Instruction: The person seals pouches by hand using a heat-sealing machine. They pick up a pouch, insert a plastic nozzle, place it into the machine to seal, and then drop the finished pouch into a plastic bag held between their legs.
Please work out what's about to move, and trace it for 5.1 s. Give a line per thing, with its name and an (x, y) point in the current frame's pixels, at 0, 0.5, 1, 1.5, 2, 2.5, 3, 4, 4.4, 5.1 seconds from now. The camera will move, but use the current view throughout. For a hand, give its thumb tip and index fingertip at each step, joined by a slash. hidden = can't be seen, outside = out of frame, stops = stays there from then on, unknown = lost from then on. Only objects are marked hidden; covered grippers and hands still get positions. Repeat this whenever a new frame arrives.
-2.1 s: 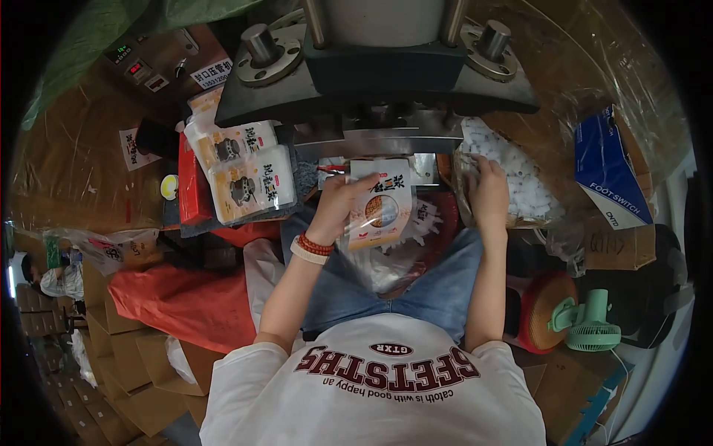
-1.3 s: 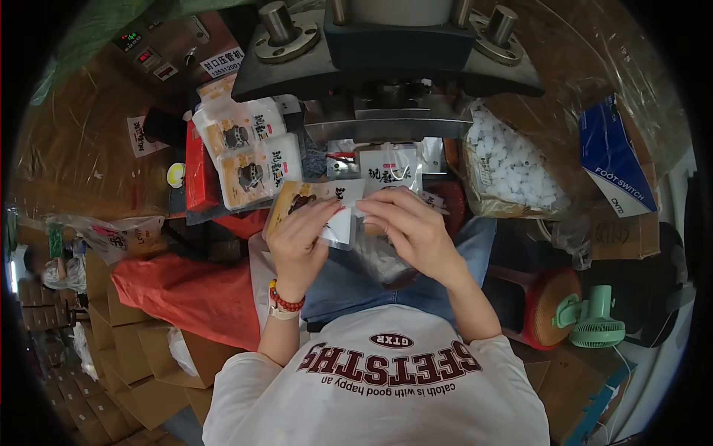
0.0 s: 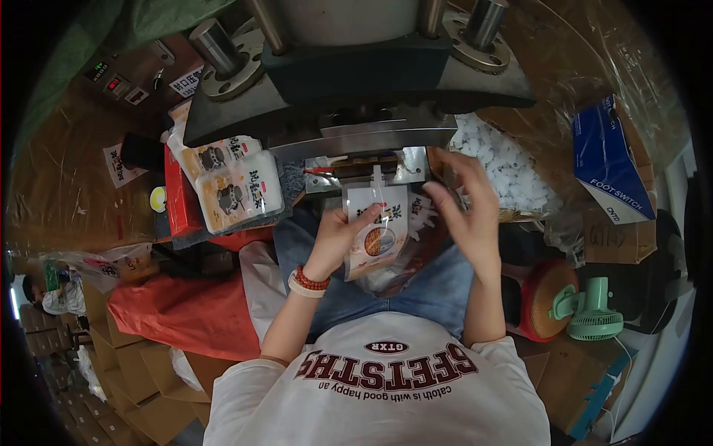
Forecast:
printed pouch: (375, 230) (371, 201) (371, 201) hidden hidden hidden hidden hidden hidden hidden
printed pouch: (239, 193) (239, 193) (247, 202) (233, 184) (234, 182) (261, 228) (374, 247) (375, 199) hidden hidden
white plastic nozzle: hidden hidden hidden hidden hidden (375, 281) (374, 201) hidden hidden hidden
left hand: (378, 214)/(381, 214) (321, 185)/(290, 162) (268, 223)/(269, 200) (262, 192)/(255, 173) (265, 195)/(254, 176) (265, 254)/(266, 233) (365, 236)/(370, 236) (272, 225)/(254, 180) (267, 179)/(227, 135) (258, 150)/(234, 120)
right hand: (434, 188)/(443, 155) (461, 160)/(467, 145) (458, 157)/(471, 158) (389, 227)/(391, 218) (324, 280)/(327, 275) (375, 286)/(376, 274) (393, 221)/(407, 184) (469, 164)/(472, 155) (466, 161)/(469, 155) outside

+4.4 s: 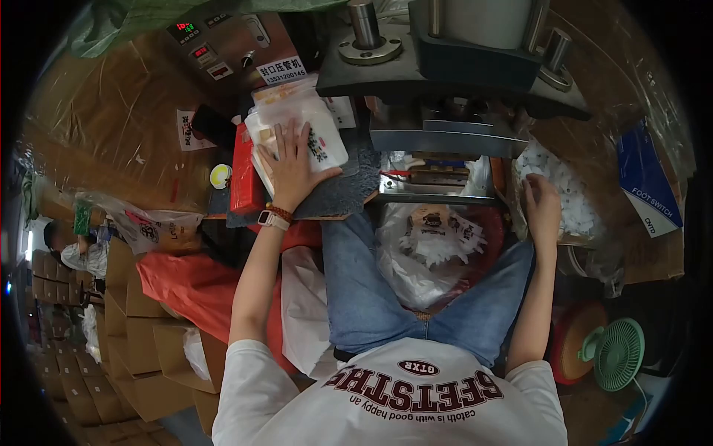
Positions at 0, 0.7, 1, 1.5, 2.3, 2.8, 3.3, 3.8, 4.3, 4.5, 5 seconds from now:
printed pouch: hidden hidden (299, 156) (340, 217) (442, 235) (446, 200) (446, 200) hidden hidden hidden hidden
printed pouch: hidden hidden hidden (305, 160) (305, 160) (308, 158) (382, 230) (440, 221) (442, 207) (442, 207) hidden
printed pouch: hidden hidden hidden hidden hidden hidden (314, 158) (314, 158) (311, 166) (333, 208) (434, 243)
white plastic nozzle: hidden hidden hidden (550, 176) (442, 191) hidden hidden hidden hidden hidden hidden
white plastic nozzle: hidden hidden hidden hidden hidden (537, 187) (425, 233) (440, 170) hidden hidden hidden
white plastic nozzle: hidden hidden hidden hidden hidden hidden hidden hidden (535, 183) (495, 207) (448, 217)
left hand: (340, 175)/(311, 125) (336, 146)/(318, 113) (328, 155)/(300, 127) (346, 237)/(354, 214) (435, 228)/(434, 236) (358, 167)/(329, 143) (381, 252)/(394, 234) (432, 195)/(438, 203) (339, 193)/(320, 164) (336, 235)/(341, 214) (423, 248)/(426, 240)
right hand: (526, 182)/(529, 177) (390, 423)/(388, 432) (553, 190)/(557, 170) (550, 185)/(552, 173) (497, 209)/(513, 175) (533, 189)/(535, 177) (430, 252)/(441, 234) (531, 187)/(543, 173) (532, 187)/(537, 176) (493, 215)/(498, 200) (454, 230)/(460, 193)

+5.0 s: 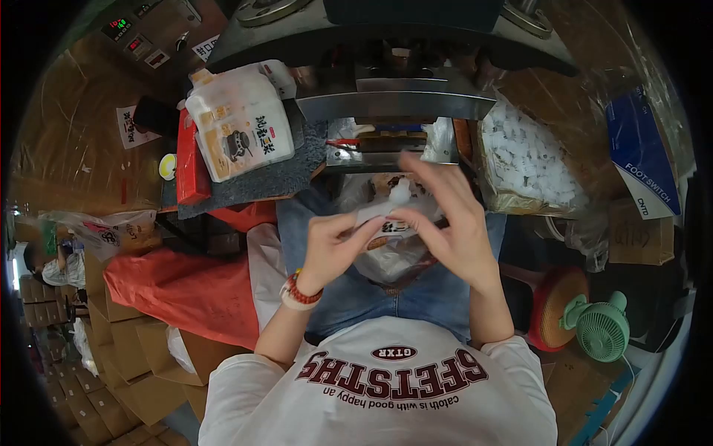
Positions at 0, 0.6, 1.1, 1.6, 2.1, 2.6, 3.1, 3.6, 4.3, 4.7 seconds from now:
printed pouch: (384, 223) (396, 178) (396, 178) hidden hidden hidden hidden hidden hidden hidden
printed pouch: (245, 140) (245, 140) (309, 200) (394, 205) (394, 175) (394, 175) hidden hidden hidden hidden
printed pouch: hidden hidden (245, 139) (245, 139) (247, 133) (315, 205) (366, 197) (397, 178) (394, 176) hidden
printed pouch: hidden hidden hidden hidden hidden (246, 137) (246, 137) (246, 137) (290, 184) (385, 215)
white plastic nozzle: hidden hidden (366, 206) (391, 142) (393, 138) (394, 134) hidden hidden hidden hidden
white plastic nozzle: hidden hidden hidden hidden hidden (377, 213) (414, 218) (394, 131) hidden hidden
left hand: (375, 227)/(378, 217) (307, 135)/(293, 120) (310, 224)/(322, 202) (387, 176)/(392, 181) (298, 144)/(274, 124) (312, 229)/(326, 207) (346, 228)/(370, 205) (384, 161)/(391, 168) (295, 205)/(305, 184) (380, 221)/(381, 215)
right hand: (405, 208)/(408, 165) (491, 150)/(491, 139) (377, 219)/(379, 172) (484, 160)/(500, 128) (487, 151)/(488, 134) (396, 227)/(391, 211) (426, 236)/(427, 216) (503, 143)/(509, 121) (420, 197)/(415, 172) (402, 209)/(410, 156)

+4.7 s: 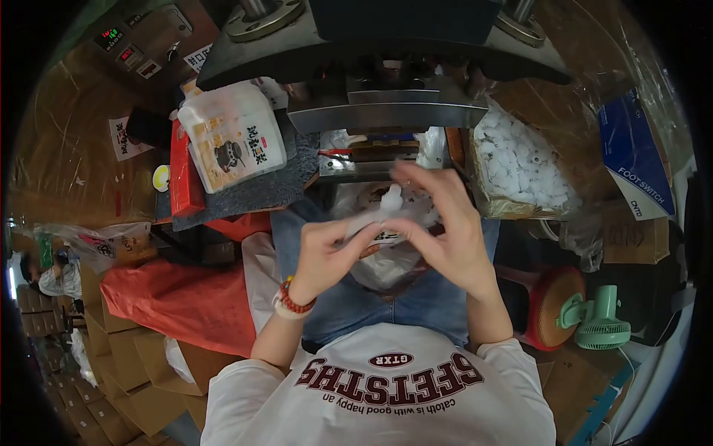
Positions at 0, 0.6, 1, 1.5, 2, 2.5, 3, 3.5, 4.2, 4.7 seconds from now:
printed pouch: (379, 226) (389, 187) (389, 187) hidden hidden hidden hidden hidden hidden hidden
printed pouch: (237, 151) (237, 151) (278, 201) (372, 221) (372, 204) (386, 195) (385, 187) (385, 187) hidden hidden
printed pouch: hidden hidden (238, 147) (238, 147) (238, 147) (238, 147) (259, 164) (325, 226) (295, 190) (325, 230)
white plastic nozzle: hidden hidden (410, 189) (396, 216) (420, 193) (386, 136) (385, 146) (384, 157) hidden hidden
white plastic nozzle: hidden hidden hidden hidden hidden hidden (500, 148) (376, 238) (426, 232) (396, 251)
left hand: (374, 232)/(375, 226) (328, 155)/(323, 151) (279, 226)/(291, 201) (373, 233)/(379, 219) (381, 219)/(384, 206) (378, 169)/(386, 177) (294, 205)/(277, 166) (298, 237)/(315, 206) (279, 219)/(294, 191) (342, 246)/(358, 230)
right hand: (396, 221)/(403, 168) (484, 149)/(488, 142) (421, 203)/(428, 181) (392, 217)/(389, 197) (428, 211)/(426, 197) (490, 147)/(496, 132) (496, 158)/(498, 143) (377, 245)/(371, 229) (411, 246)/(426, 223) (399, 260)/(392, 239)

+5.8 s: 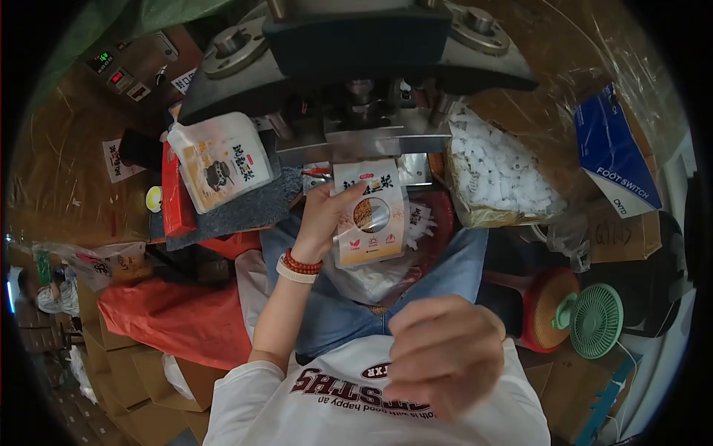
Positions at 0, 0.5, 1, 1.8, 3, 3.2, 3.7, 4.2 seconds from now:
printed pouch: (227, 171) (222, 172) (248, 212) (355, 245) (359, 218) hidden hidden hidden
printed pouch: hidden hidden (229, 184) (229, 184) (280, 237) (294, 251) (368, 207) (372, 206)
white plastic nozzle: hidden hidden (467, 167) (368, 215) (358, 170) hidden hidden hidden
white plastic nozzle: hidden hidden hidden hidden (355, 235) (355, 240) (363, 158) hidden
left hand: (359, 183)/(366, 186) (269, 147)/(234, 126) (268, 232)/(265, 209) (356, 251)/(356, 244) (286, 259)/(295, 236) (305, 269)/(319, 245) (355, 185)/(364, 190) (261, 212)/(249, 188)
right hand: (385, 389)/(392, 385) (434, 244)/(433, 218) (464, 175)/(469, 158) (385, 234)/(377, 203) (374, 248)/(368, 226) (392, 254)/(366, 228) (475, 164)/(480, 144) (477, 158)/(477, 144)

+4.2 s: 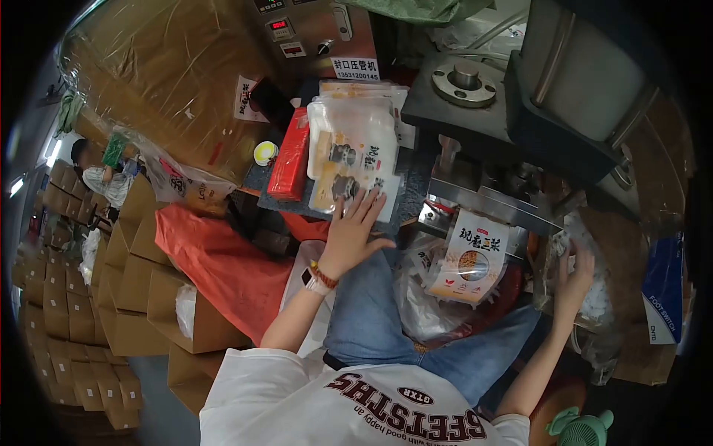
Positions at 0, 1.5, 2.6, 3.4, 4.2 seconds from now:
clear plastic bag of pouches: (443, 292) (444, 296) (452, 304) (450, 294) (450, 290)
left hand: (374, 217)/(375, 192) (417, 261)/(407, 245) (346, 243)/(348, 233) (473, 312)/(478, 306) (482, 284)/(483, 292)
right hand: (566, 253)/(571, 241) (510, 306)/(515, 299) (541, 367)/(534, 370) (452, 308)/(446, 295) (474, 305)/(478, 294)

